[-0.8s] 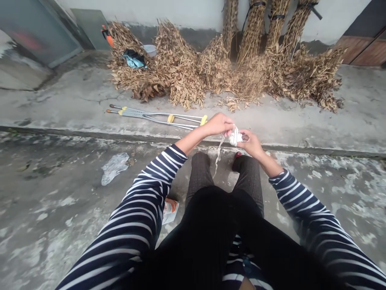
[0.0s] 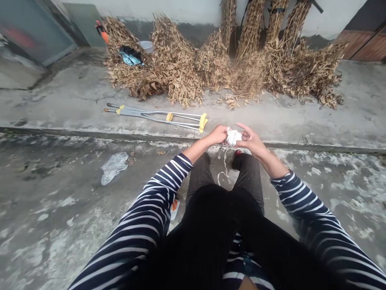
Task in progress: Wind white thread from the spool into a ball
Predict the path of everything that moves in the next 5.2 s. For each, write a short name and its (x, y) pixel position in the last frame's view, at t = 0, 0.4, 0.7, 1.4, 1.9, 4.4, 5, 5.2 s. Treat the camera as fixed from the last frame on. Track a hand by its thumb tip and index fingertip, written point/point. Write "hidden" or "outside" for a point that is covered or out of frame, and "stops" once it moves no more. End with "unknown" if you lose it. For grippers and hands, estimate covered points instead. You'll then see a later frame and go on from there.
ball of white thread: (233, 137) (247, 122) (235, 137) (237, 136) (236, 132) hidden (233, 139) (237, 133)
left hand: (229, 138)/(232, 139) (234, 148)/(232, 153) (233, 129)/(230, 135) (233, 130)/(228, 138) (239, 121)/(235, 126) (231, 145)/(229, 150) (235, 131)/(228, 137) (234, 137)/(229, 144)
right hand: (233, 145)/(234, 130) (240, 129)/(248, 122) (232, 142)/(236, 135) (236, 142)/(236, 132) (233, 143)/(236, 128) unknown

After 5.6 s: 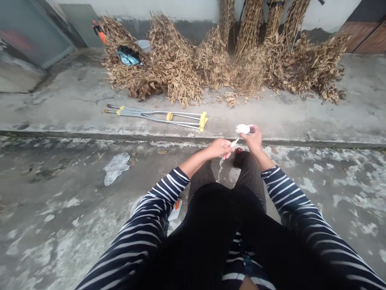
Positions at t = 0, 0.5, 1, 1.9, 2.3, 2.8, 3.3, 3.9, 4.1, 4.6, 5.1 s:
ball of white thread: (243, 129) (241, 129) (246, 122) (243, 133) (242, 128) (241, 125) (238, 138) (253, 114) (248, 127) (236, 137) (249, 124)
left hand: (237, 149)/(231, 152) (241, 118)/(233, 124) (239, 138)/(237, 144) (240, 131)/(234, 136) (241, 120)/(235, 130) (237, 134)/(233, 141) (234, 131)/(228, 138) (241, 135)/(235, 144) (243, 134)/(235, 141) (235, 132)/(233, 137) (242, 146)/(236, 151)
right hand: (238, 133)/(247, 127) (243, 134)/(243, 125) (242, 127)/(246, 119) (242, 139)/(243, 129) (243, 133)/(243, 125) (239, 129)/(240, 124) (236, 144)/(236, 134) (248, 121)/(256, 114) (246, 133)/(250, 124) (237, 142)/(239, 130) (244, 127)/(250, 123)

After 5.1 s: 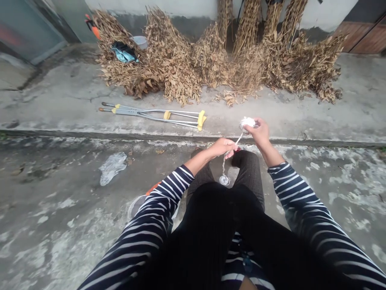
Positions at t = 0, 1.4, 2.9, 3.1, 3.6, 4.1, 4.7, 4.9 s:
ball of white thread: (248, 123) (234, 142) (242, 130) (243, 130) (232, 142) (236, 134) (234, 140) (238, 134)
small white thread spool: (224, 180) (224, 180) (224, 180) (224, 180) (224, 180) (224, 180) (225, 174) (225, 169)
left hand: (240, 146)/(235, 151) (237, 129)/(229, 135) (233, 145)/(229, 151) (233, 151)/(228, 158) (234, 130)/(229, 135) (227, 147)/(227, 153) (230, 135)/(226, 140) (236, 123)/(229, 129)
right hand: (242, 127)/(249, 123) (236, 147)/(233, 137) (241, 133)/(242, 125) (240, 134)/(247, 127) (233, 148)/(234, 136) (236, 136)/(237, 127) (234, 143)/(235, 135) (241, 137)/(237, 128)

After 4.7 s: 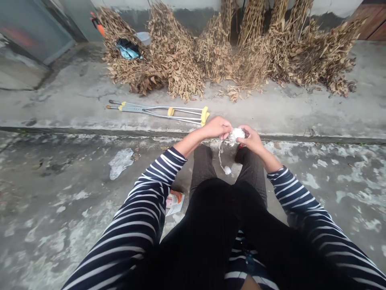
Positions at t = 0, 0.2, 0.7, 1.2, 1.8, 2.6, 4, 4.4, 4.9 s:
ball of white thread: (237, 135) (241, 129) (258, 109) (243, 132) (248, 114) (240, 125) (256, 103) (242, 130) (244, 127)
small white thread spool: (227, 170) (227, 165) (224, 155) (221, 144) (220, 147) (217, 153) (217, 160) stops
left hand: (232, 131)/(229, 136) (239, 118)/(231, 125) (242, 139)/(237, 145) (242, 120)/(234, 127) (241, 125)/(236, 131) (241, 114)/(236, 118) (239, 125)/(236, 133) (237, 125)/(232, 133) (239, 129)/(234, 137)
right hand: (237, 139)/(238, 130) (244, 133)/(240, 123) (252, 116)/(259, 109) (247, 134)/(242, 127) (245, 121)/(252, 110) (242, 129)/(241, 121) (254, 112)/(255, 98) (240, 137)/(240, 125) (245, 134)/(246, 122)

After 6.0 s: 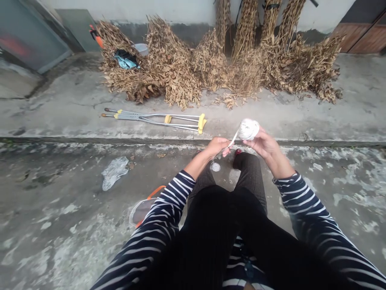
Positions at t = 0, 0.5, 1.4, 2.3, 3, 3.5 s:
ball of white thread: (249, 130) (244, 134) (235, 141) (228, 144) (237, 135) (229, 152)
left hand: (237, 138)/(230, 148) (242, 148)/(237, 155) (235, 129)/(232, 135) (228, 133)/(228, 136) (232, 156)/(229, 162) (230, 140)/(226, 145)

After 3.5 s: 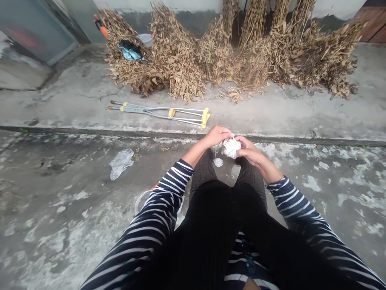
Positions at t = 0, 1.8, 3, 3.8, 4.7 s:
ball of white thread: (232, 147) (248, 122) (236, 137) (248, 129) (238, 139)
left hand: (233, 135)/(229, 140) (242, 134)/(233, 139) (239, 124)/(234, 128) (236, 148)/(233, 154) (234, 132)/(233, 137)
right hand: (235, 153)/(234, 143) (242, 129)/(248, 117) (237, 141)/(235, 131) (242, 135)/(253, 128) (243, 143)/(241, 134)

